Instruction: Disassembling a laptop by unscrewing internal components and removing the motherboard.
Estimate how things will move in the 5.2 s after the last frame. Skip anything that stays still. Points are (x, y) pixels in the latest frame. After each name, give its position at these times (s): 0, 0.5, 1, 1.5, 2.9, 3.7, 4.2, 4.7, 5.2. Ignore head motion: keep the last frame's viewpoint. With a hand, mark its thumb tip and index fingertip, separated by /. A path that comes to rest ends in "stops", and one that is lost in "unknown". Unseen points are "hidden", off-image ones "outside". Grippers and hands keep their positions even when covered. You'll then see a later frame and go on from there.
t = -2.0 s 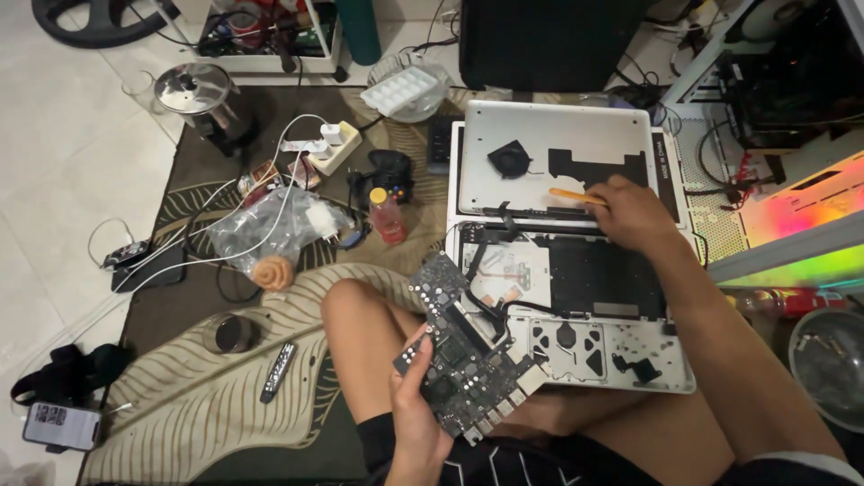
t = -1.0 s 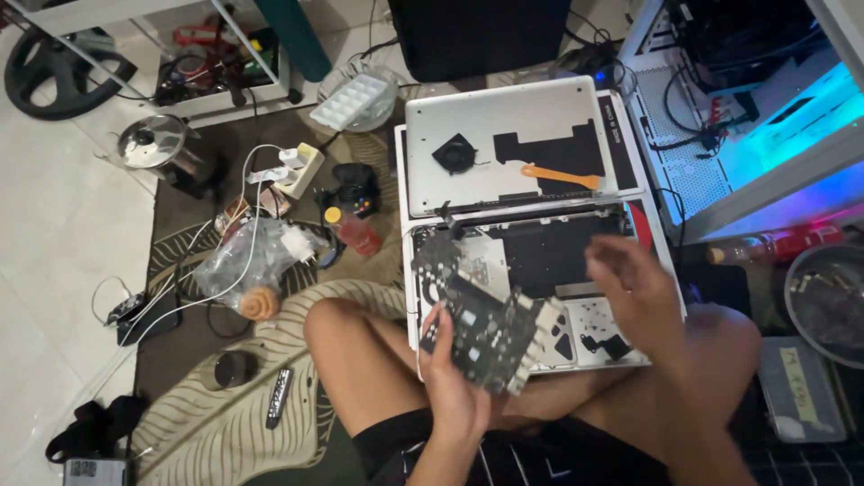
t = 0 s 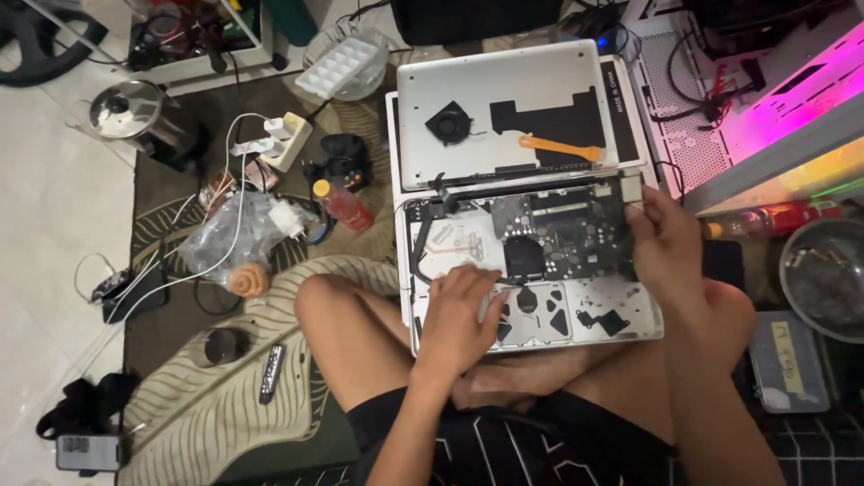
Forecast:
laptop motherboard: (567, 232) (549, 229) (552, 221) (549, 223) (555, 227) stops
left hand: (504, 297)/(499, 275) (506, 259)/(500, 234) (510, 261)/(499, 229) (514, 276)/(513, 262) (523, 259)/(507, 245) (494, 251)/(493, 249) (436, 327)/(422, 301) (464, 310)/(434, 270) (436, 303)/(421, 277)
right hand: (635, 217)/(634, 191) (606, 200)/(606, 186) (611, 198)/(609, 183) (611, 198)/(608, 187) (615, 203)/(622, 200) (644, 226)/(661, 217) (708, 320)/(702, 308) (720, 331)/(726, 325) (719, 323)/(724, 320)

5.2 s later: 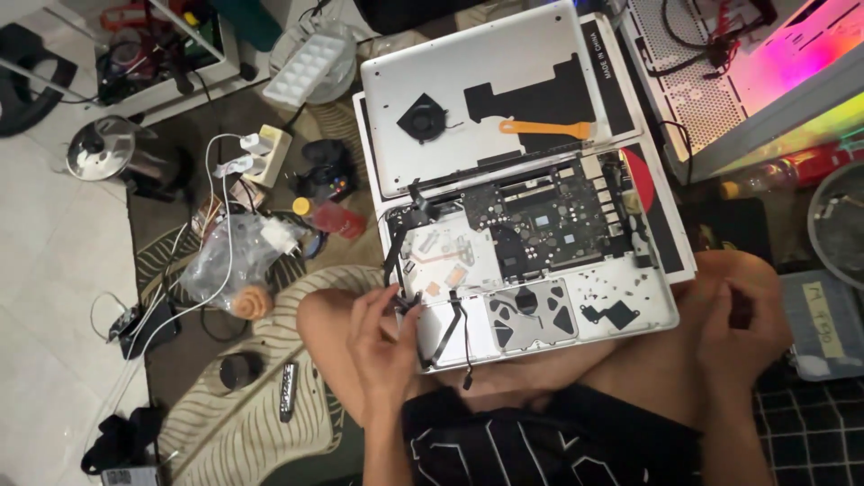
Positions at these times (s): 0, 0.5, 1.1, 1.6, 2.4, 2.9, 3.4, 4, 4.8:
black heatsink with curved heat pipe: (394, 259) (546, 325) (581, 291) (599, 281) (607, 301) (584, 304) (533, 266) (531, 265) (540, 248)
left hand: (419, 312)/(399, 287) (508, 350)/(513, 325) (525, 215)/(518, 197) (600, 364)/(610, 330) (574, 347)/(573, 347) (547, 317)/(532, 301) (494, 274)/(487, 270) (490, 284)/(479, 279) (514, 251)/(506, 246)
right hand: (725, 289)/(730, 286) (636, 332)/(629, 309) (600, 272)/(601, 267) (607, 296)/(592, 284) (646, 305)/(667, 262) (630, 277)/(644, 236) (548, 234)/(560, 208) (541, 239)/(550, 211) (541, 234)/(549, 214)

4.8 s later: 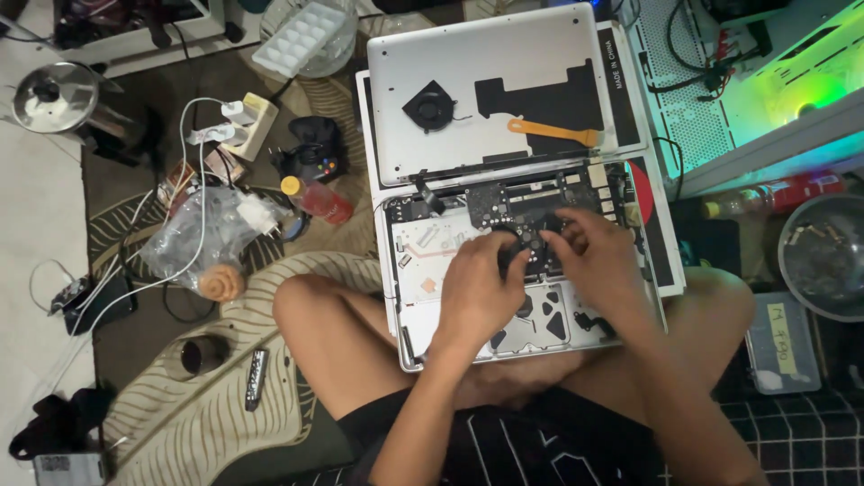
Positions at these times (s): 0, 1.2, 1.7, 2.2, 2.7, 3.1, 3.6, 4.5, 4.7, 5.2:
precision screwdriver: (633, 231) (633, 231) (633, 231) (633, 231) (633, 231) (636, 227) (700, 231) (761, 359) stops
left hand: (523, 253)/(514, 247) (522, 260)/(526, 241) (498, 257)/(495, 240) (427, 250)/(427, 240) (437, 242)/(440, 243) (438, 241)/(442, 242) (435, 247)/(436, 243) (661, 293)/(651, 275) (659, 286)/(657, 277) (634, 285)/(634, 273)
right hand: (547, 237)/(556, 218) (588, 237)/(601, 219) (641, 293)/(651, 280) (644, 264)/(653, 251) (622, 275)/(649, 268) (626, 256)/(645, 260) (738, 258)/(732, 253) (825, 341)/(787, 350) stops

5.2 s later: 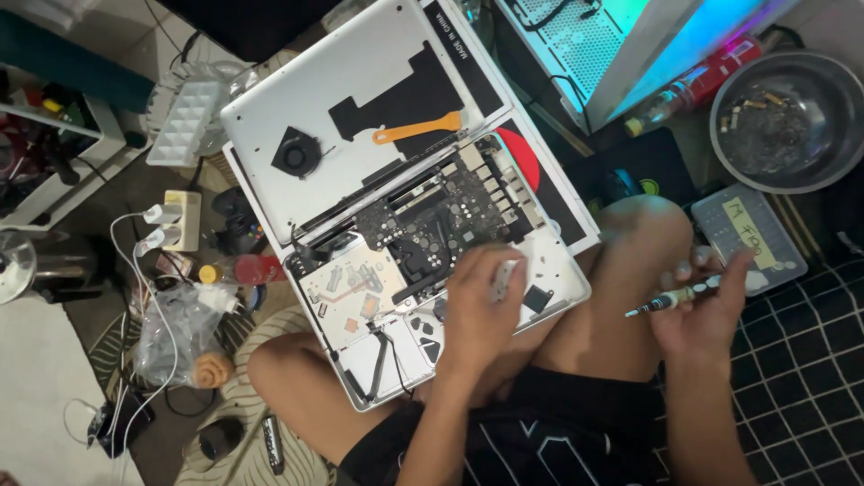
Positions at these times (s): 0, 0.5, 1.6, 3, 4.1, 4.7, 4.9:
precision screwdriver: (686, 294) (628, 335) (540, 378) (510, 357) (506, 351) (506, 253) (487, 212)
tiny screw: hidden hidden (447, 382) (434, 371) (437, 361) hidden hidden
left hand: (523, 270)/(519, 259) (462, 340)/(458, 332) (444, 393)/(438, 385) (436, 381)/(418, 347) (440, 372)/(433, 355) (427, 296)/(414, 272) (432, 260)/(419, 239)
right hand: (751, 255)/(710, 270) (645, 320)/(714, 275) (588, 344)/(648, 297) (545, 339)/(618, 286) (545, 334)/(604, 281) (531, 224)/(577, 191) (501, 203)/(538, 148)

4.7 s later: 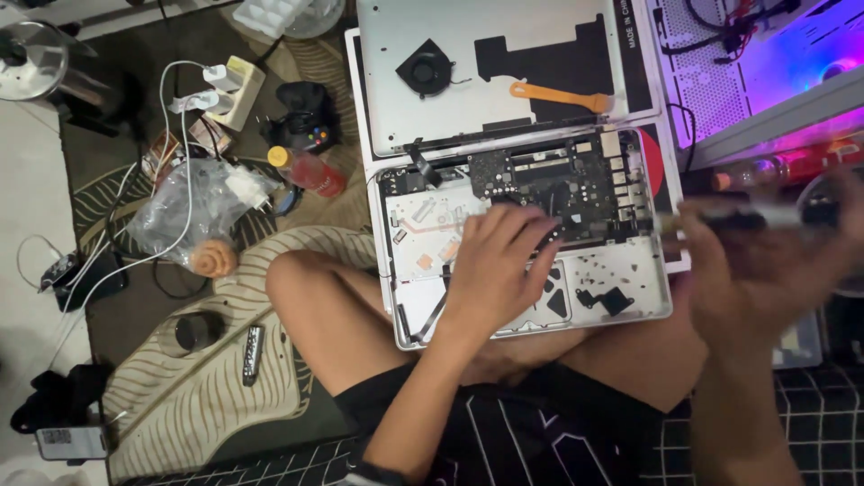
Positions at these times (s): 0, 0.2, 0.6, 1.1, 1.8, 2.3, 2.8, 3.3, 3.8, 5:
precision screwdriver: (722, 219) (687, 179) (654, 162) (638, 161) (615, 157) (612, 161) (611, 167) (608, 164) (594, 159) (595, 155)
left hand: (558, 246)/(555, 218) (560, 216)/(554, 192) (557, 209)/(552, 185) stops
right hand: (695, 210)/(835, 179) (658, 184)/(763, 134) (629, 172)/(710, 113) (617, 171)/(694, 115) (602, 174)/(638, 124) (586, 176)/(629, 122) (595, 180)/(623, 142) (593, 172)/(618, 135) (597, 170)/(608, 119) (588, 169)/(596, 122)

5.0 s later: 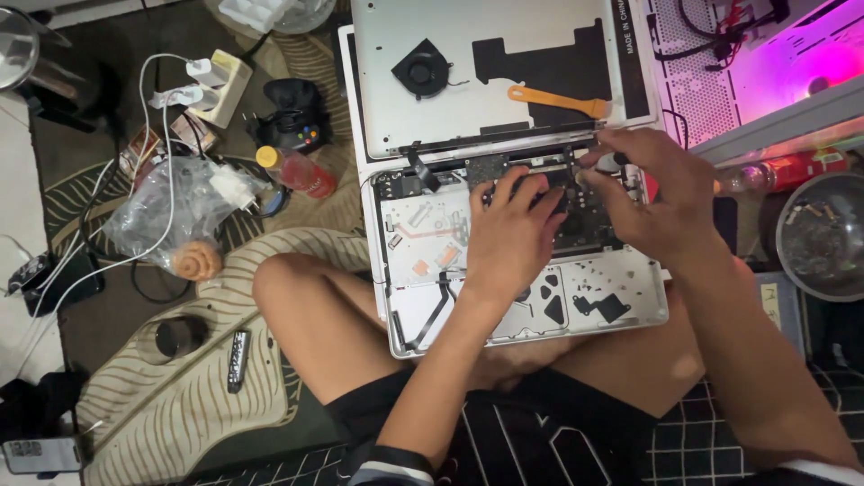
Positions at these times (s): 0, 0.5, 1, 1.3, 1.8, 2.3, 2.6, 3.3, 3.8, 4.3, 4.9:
precision screwdriver: (602, 165) (605, 168) (616, 162) (614, 160) (610, 165) (603, 159) (602, 162) (682, 159) (703, 332) (686, 357) (675, 369)
left hand: (556, 217)/(556, 192) (559, 218)/(557, 189) (560, 217)/(557, 189) (561, 217)/(558, 191) (558, 217)/(558, 191) (559, 216)/(558, 189) (557, 216)/(557, 189) (557, 221)/(555, 194) (550, 249)/(547, 221) (409, 336)/(405, 324) (324, 325)/(316, 314)
right hand: (593, 178)/(605, 132) (584, 175)/(615, 144) (611, 166)/(635, 126) (608, 167)/(622, 126) (597, 172)/(618, 141) (594, 165)/(610, 127) (587, 167)/(607, 132) (654, 154)/(724, 121) (733, 330)/(750, 316) (718, 362)/(742, 338) (702, 369)/(714, 339)

